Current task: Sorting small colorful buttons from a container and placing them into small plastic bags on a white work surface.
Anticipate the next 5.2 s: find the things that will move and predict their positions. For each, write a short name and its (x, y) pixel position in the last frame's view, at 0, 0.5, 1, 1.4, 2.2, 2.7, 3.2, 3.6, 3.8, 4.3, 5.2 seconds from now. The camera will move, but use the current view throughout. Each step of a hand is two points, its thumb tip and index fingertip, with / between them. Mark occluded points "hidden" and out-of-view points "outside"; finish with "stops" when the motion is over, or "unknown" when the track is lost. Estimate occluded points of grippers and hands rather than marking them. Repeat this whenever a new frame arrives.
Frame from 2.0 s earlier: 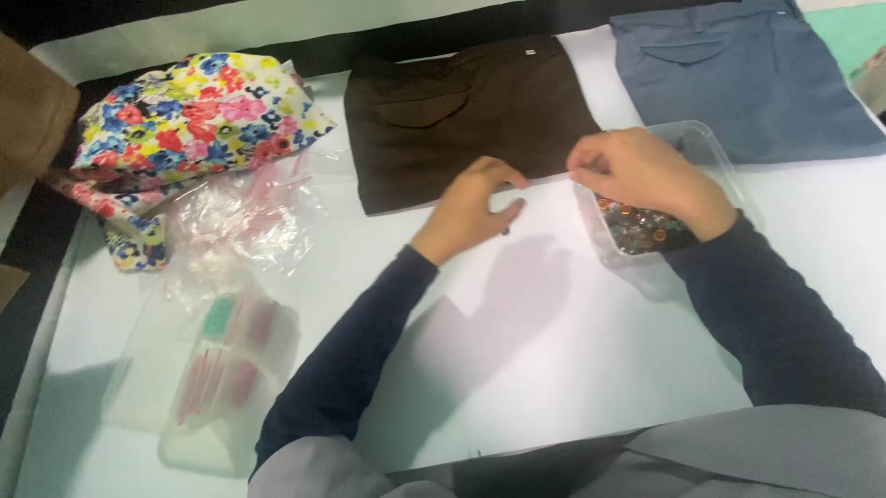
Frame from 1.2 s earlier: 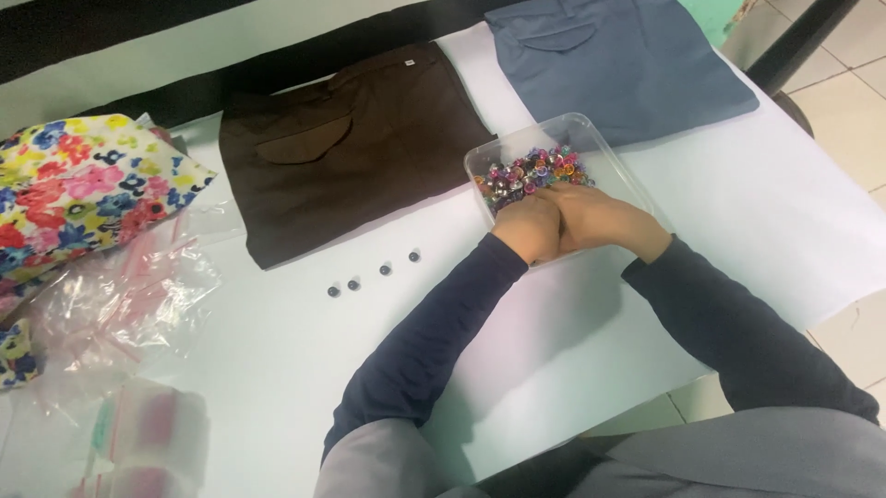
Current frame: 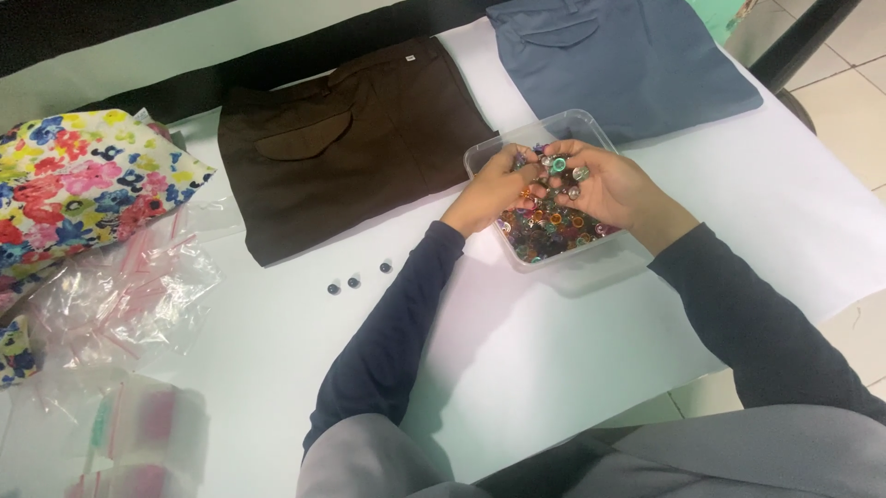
small dark round button: (334, 288) (334, 288) (334, 288) (334, 288) (334, 288) (334, 288) (334, 288) (310, 279) (308, 276) (308, 277) (312, 295)
small dark round button: hidden hidden hidden hidden (547, 158) (340, 212) (291, 295) (301, 284) (296, 287) (289, 287) (289, 303)
left hand: (540, 168)/(540, 162) (551, 177)/(541, 165) (554, 188)/(557, 164) (551, 173)/(550, 160) (547, 168)/(543, 157) (340, 219)/(333, 205) (291, 302)/(292, 288) (307, 291)/(308, 281) (301, 293)/(303, 283) (295, 296)/(297, 283) (280, 261)/(281, 259)
right hand: (567, 166)/(548, 151) (571, 180)/(553, 153) (562, 168)/(547, 153) (555, 171)/(543, 162) (561, 158)/(544, 147) (372, 219)/(352, 202) (338, 285)/(333, 266) (315, 286)/(314, 278) (312, 287)/(308, 280) (313, 286)/(309, 279) (311, 260)/(307, 245)

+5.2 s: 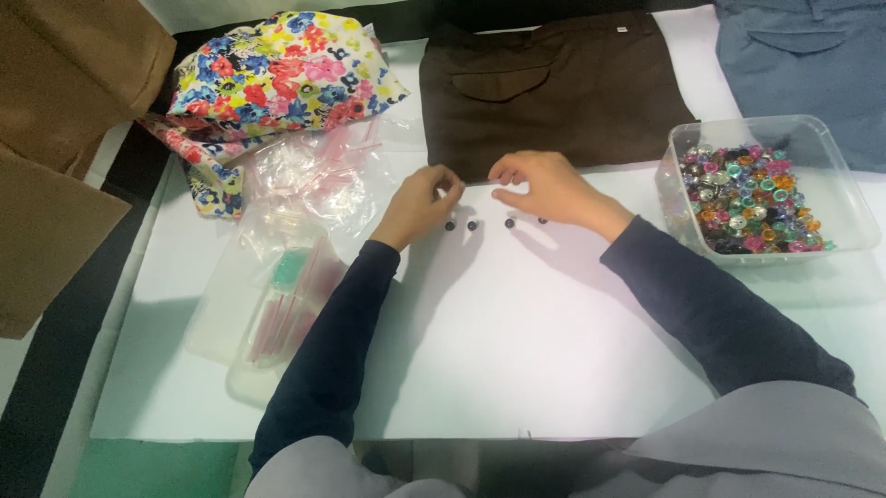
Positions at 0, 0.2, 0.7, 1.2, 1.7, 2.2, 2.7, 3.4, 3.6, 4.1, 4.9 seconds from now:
left hand: (461, 188)/(459, 188) (501, 152)/(501, 152) (718, 195)/(732, 182) (712, 241)/(707, 231) (705, 233)/(707, 228) (734, 199)/(725, 193) (746, 194)/(746, 171) (770, 213)/(770, 198) (777, 200)/(780, 186) (783, 190)/(776, 180) (771, 173)/(778, 158)
right hand: (497, 195)/(494, 180) (535, 174)/(536, 157) (721, 221)/(724, 198) (726, 272)/(731, 231) (721, 260)/(730, 227) (755, 212)/(742, 194) (763, 204)/(749, 188) (779, 205)/(764, 190) (779, 200)/(767, 184) (782, 194)/(770, 179) (776, 175)/(773, 170)

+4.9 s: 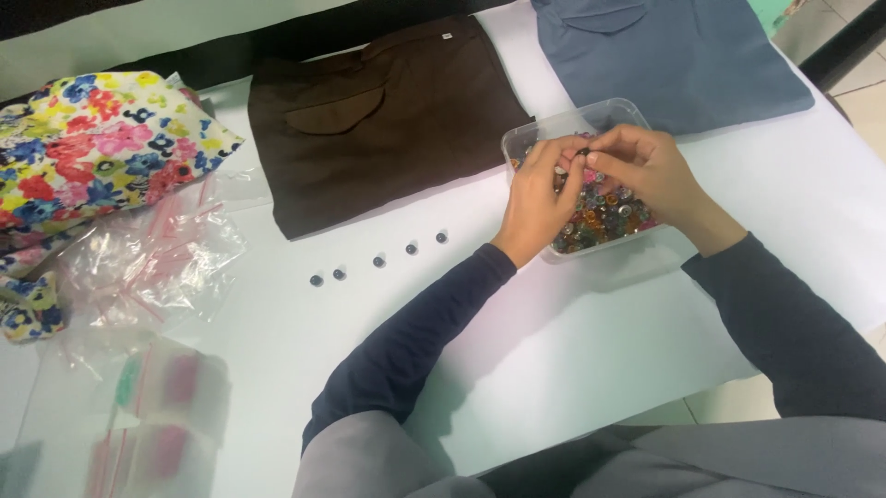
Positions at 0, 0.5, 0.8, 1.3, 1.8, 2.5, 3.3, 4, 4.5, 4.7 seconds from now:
small dark round button: (583, 151) (463, 232) (435, 250) (443, 244) (445, 248) (449, 254) stops
left hand: (579, 159)/(582, 143) (460, 238)/(460, 226) (433, 257)/(432, 249) (442, 251)/(439, 244) (479, 187)/(479, 173) (555, 186)/(546, 164) (557, 175)/(553, 169) (562, 161)/(560, 145) (560, 157)/(568, 150) (559, 153)/(566, 145)
right hand: (587, 158)/(586, 152) (473, 236)/(465, 235) (443, 250)/(447, 254) (451, 241)/(452, 241) (493, 168)/(490, 161) (554, 221)/(552, 184) (576, 179)/(563, 161) (593, 154)/(575, 151) (591, 162)/(575, 151) (596, 156)/(572, 144)

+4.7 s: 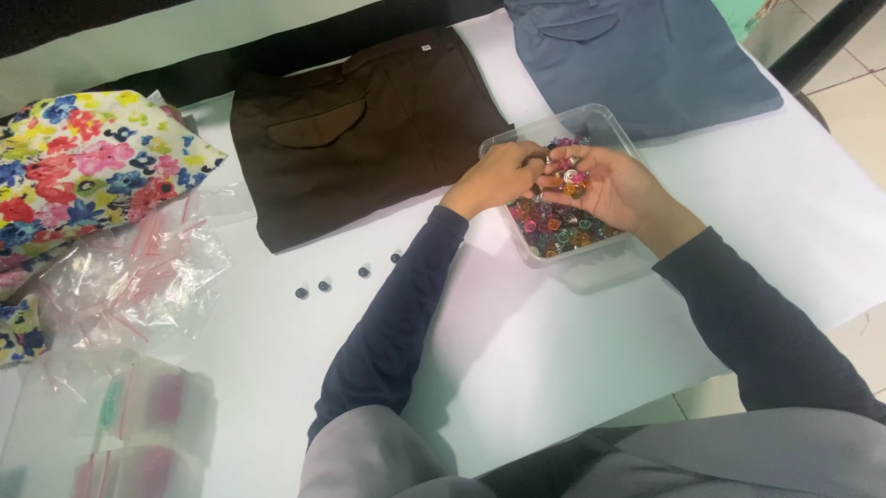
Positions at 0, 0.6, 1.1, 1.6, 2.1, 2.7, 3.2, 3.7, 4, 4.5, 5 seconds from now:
small dark round button: hidden hidden hidden hidden hidden hidden hidden hidden hidden (552, 149) (443, 197)
left hand: (541, 165)/(548, 156) (542, 169)/(548, 157) (541, 169)/(547, 165) (546, 203)/(539, 158) (550, 198)/(536, 182) (546, 182)/(544, 172) (561, 169)/(564, 143) (571, 179)/(574, 168) (566, 172)/(564, 161) (563, 160)/(550, 148) (447, 207)/(439, 195)
right hand: (577, 166)/(553, 155) (575, 180)/(556, 156) (578, 162)/(562, 149) (572, 170)/(555, 152) (549, 200)/(536, 165) (574, 165)/(559, 157) (591, 166)/(563, 147) (592, 177)/(568, 143) (584, 178)/(563, 144) (550, 135)/(546, 130) (451, 192)/(448, 188)

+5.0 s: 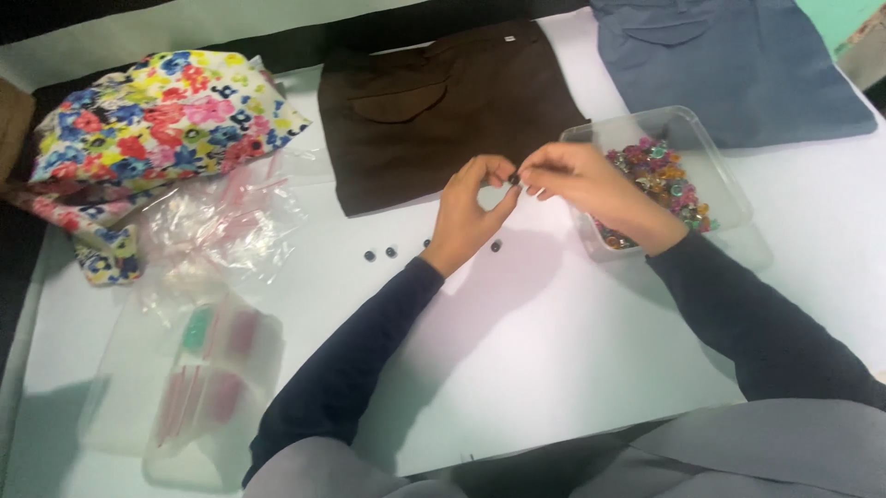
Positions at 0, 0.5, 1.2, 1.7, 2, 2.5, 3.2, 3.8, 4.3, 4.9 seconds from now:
small dark round button: (514, 178) (454, 238) (476, 241) stops
left hand: (515, 189)/(510, 177) (456, 251)/(456, 236) (457, 251)/(454, 242) (572, 198)/(577, 179) (644, 213)/(630, 190) (615, 223)/(605, 176) (614, 197)/(610, 168) (630, 176)/(624, 145) (650, 171)/(649, 126) (663, 166)/(644, 163)
right hand: (522, 175)/(518, 171) (459, 238)/(466, 235) (468, 229)/(470, 228) (597, 184)/(601, 157) (622, 235)/(614, 161) (626, 231)/(614, 167) (624, 190)/(624, 157) (639, 169)/(634, 156) (647, 158)/(642, 148) (645, 147)/(645, 142)

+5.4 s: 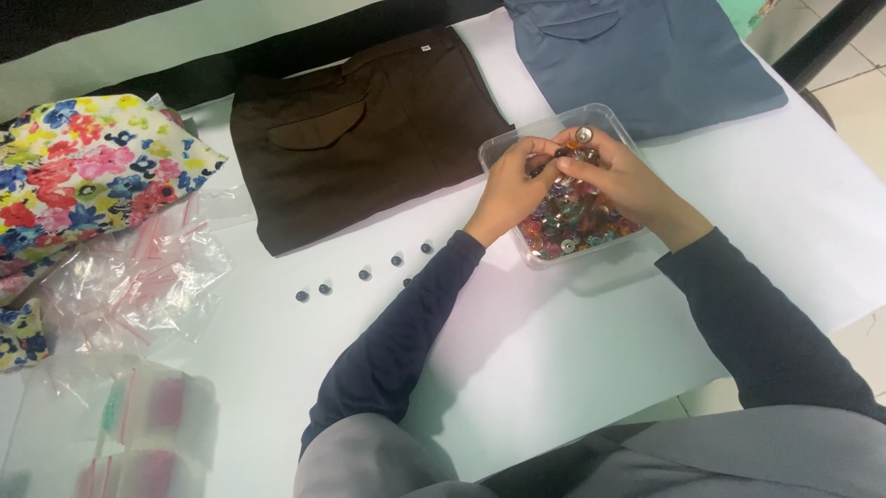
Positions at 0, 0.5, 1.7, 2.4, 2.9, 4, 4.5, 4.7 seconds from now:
small dark round button: (562, 154) (556, 148) (370, 285) stops
left hand: (562, 162)/(560, 151) (555, 157)/(555, 143) (367, 289)/(376, 281) (371, 280)/(378, 268) (375, 218)/(371, 192) (572, 220)/(563, 188) (558, 193)/(559, 170) (565, 184)/(561, 161)
right hand: (555, 165)/(548, 144) (559, 151)/(562, 145) (420, 265)/(413, 263) (423, 266)/(414, 262) (432, 210)/(434, 191) (566, 236)/(550, 169) (555, 203)/(560, 174) (582, 186)/(572, 164)

